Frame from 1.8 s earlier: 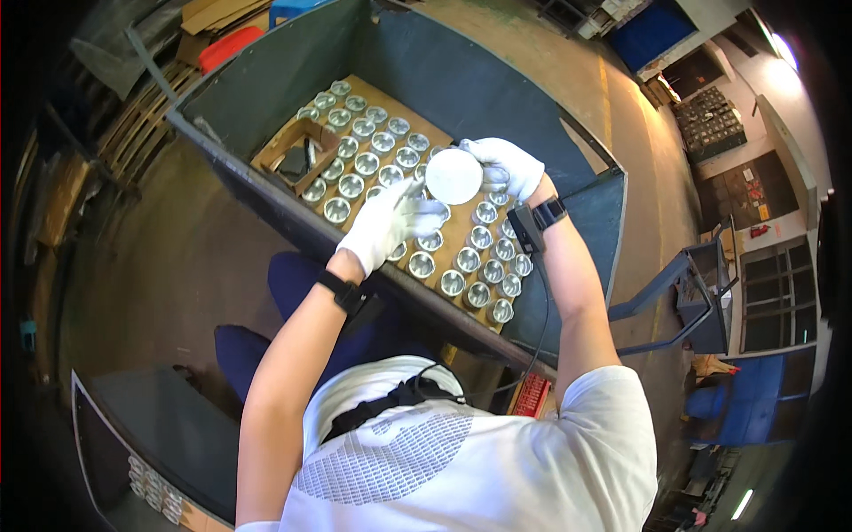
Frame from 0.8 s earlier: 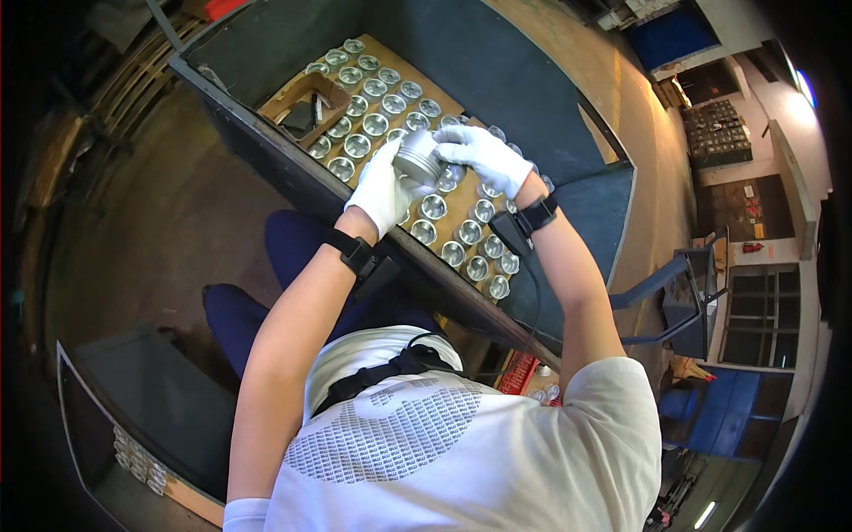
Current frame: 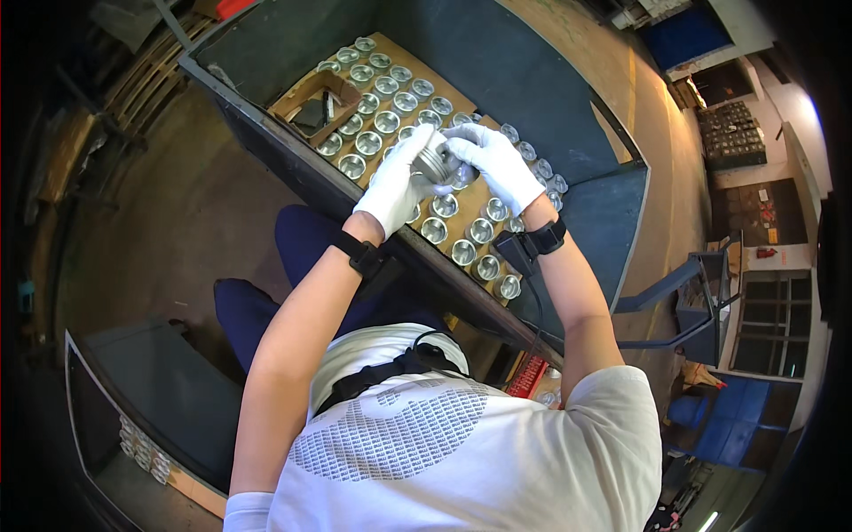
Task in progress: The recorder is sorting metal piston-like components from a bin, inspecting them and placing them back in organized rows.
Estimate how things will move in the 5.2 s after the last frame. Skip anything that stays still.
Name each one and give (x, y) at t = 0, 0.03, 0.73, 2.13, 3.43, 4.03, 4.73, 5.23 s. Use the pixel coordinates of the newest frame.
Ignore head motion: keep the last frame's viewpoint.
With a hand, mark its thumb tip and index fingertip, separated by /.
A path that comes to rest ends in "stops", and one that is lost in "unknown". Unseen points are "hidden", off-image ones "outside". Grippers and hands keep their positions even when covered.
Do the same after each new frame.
silver metal piston: (437, 158) (436, 158) (444, 164) (420, 154) (427, 164) (434, 159) (463, 180) (548, 83)
left hand: (421, 129)/(439, 134) (418, 127)/(438, 134) (431, 132)/(456, 140) (400, 131)/(435, 135) (413, 128)/(435, 128) (410, 122)/(437, 129) (452, 161)/(468, 155) (428, 155)/(438, 174)
right hand: (449, 151)/(444, 144) (450, 150)/(445, 144) (450, 141)/(444, 147) (471, 133)/(464, 141) (480, 140)/(471, 148) (481, 140)/(474, 146) (455, 158)/(447, 153) outside

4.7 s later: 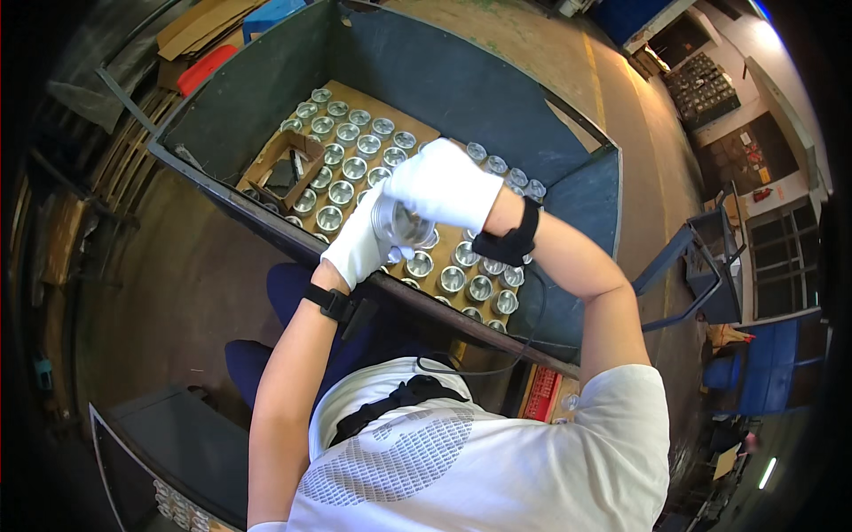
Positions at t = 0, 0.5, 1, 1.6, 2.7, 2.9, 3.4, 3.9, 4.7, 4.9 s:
silver metal piston: (403, 219) (486, 95) (517, 54) (449, 169) stops
silver metal piston: (475, 153) (475, 153) (475, 153) (475, 153) (473, 153) (474, 149) (449, 160) (449, 166) (386, 201) (387, 201)
left hand: (406, 198)/(422, 188) (385, 197)/(401, 212) (372, 230)/(372, 225) (362, 249)/(373, 236) (353, 258)/(365, 247) (359, 250)/(368, 245) (369, 242)/(372, 236) (384, 226)/(379, 229) (366, 181)/(391, 178) (364, 182)/(382, 177)
right hand: (408, 195)/(400, 191) outside (532, 60)/(537, 58) (452, 179)/(455, 185) (471, 164)/(472, 159) (468, 162)/(475, 154) (458, 170)/(449, 176) (466, 160)/(458, 170) (413, 212)/(400, 197) (416, 217)/(402, 192)

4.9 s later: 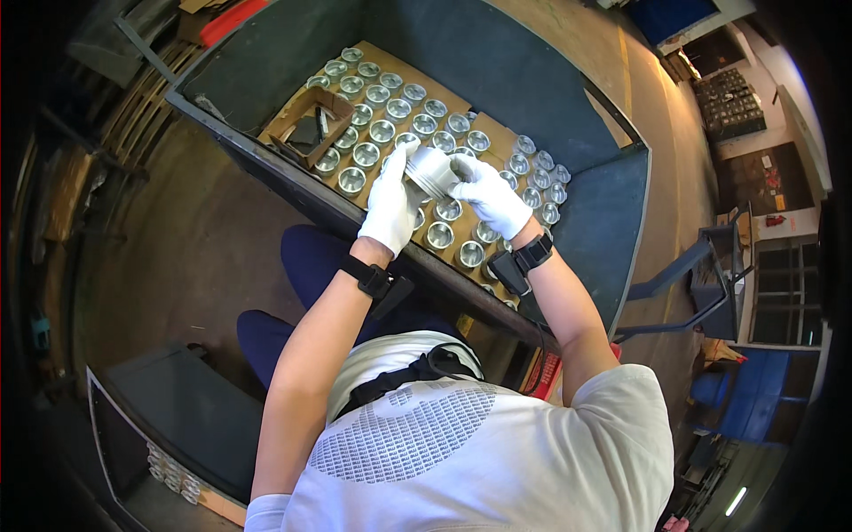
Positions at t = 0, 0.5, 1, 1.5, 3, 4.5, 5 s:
left hand: (401, 148)/(420, 145) (404, 148)/(421, 145) (407, 137)/(441, 144) (417, 142)/(442, 151) (404, 148)/(450, 154) (415, 142)/(443, 143) (416, 142)/(457, 157)
right hand: (451, 190)/(437, 163) (453, 186)/(435, 163) (460, 180)/(456, 169) (457, 170)/(454, 170) (488, 143)/(475, 159) (473, 154)/(472, 153) (445, 162)/(431, 149)

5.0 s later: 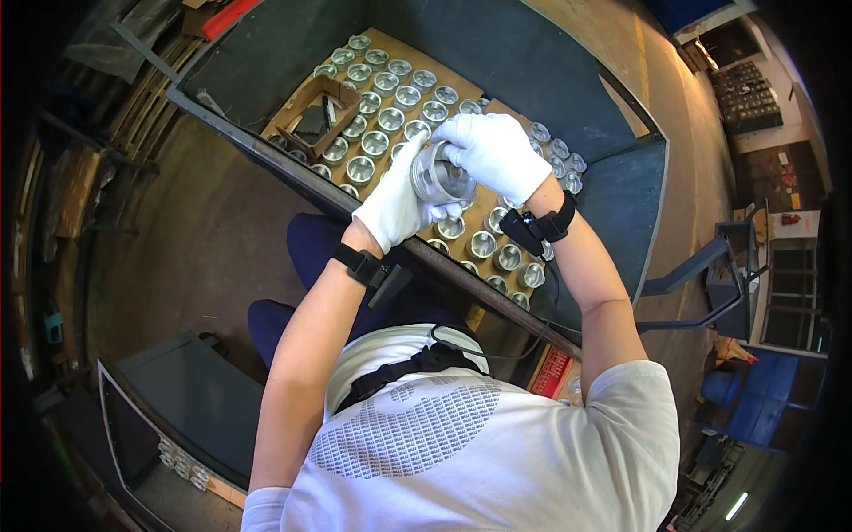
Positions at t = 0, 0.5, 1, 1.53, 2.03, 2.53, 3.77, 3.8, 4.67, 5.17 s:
silver metal piston: (442, 174) (432, 172) (426, 175) (499, 91) (551, 114) (574, 78) (542, 108) (537, 102) (558, 74) (486, 122)
left hand: (419, 132)/(462, 146) (413, 140)/(447, 141) (410, 140)/(447, 145) (428, 144)/(465, 149) (400, 181)/(406, 163) (410, 187)/(409, 179) (398, 201)/(403, 192) (396, 201)/(400, 193) (405, 202)/(409, 194) (395, 211)/(402, 203)
right hand: (451, 152)/(436, 139) (456, 148)/(454, 154) (460, 141)/(446, 145) (533, 102)/(525, 99) (555, 118)/(550, 122) (579, 86)/(571, 91) (543, 114)/(537, 118) (545, 107)/(537, 111) (564, 75)/(561, 70) (506, 126)/(503, 127)

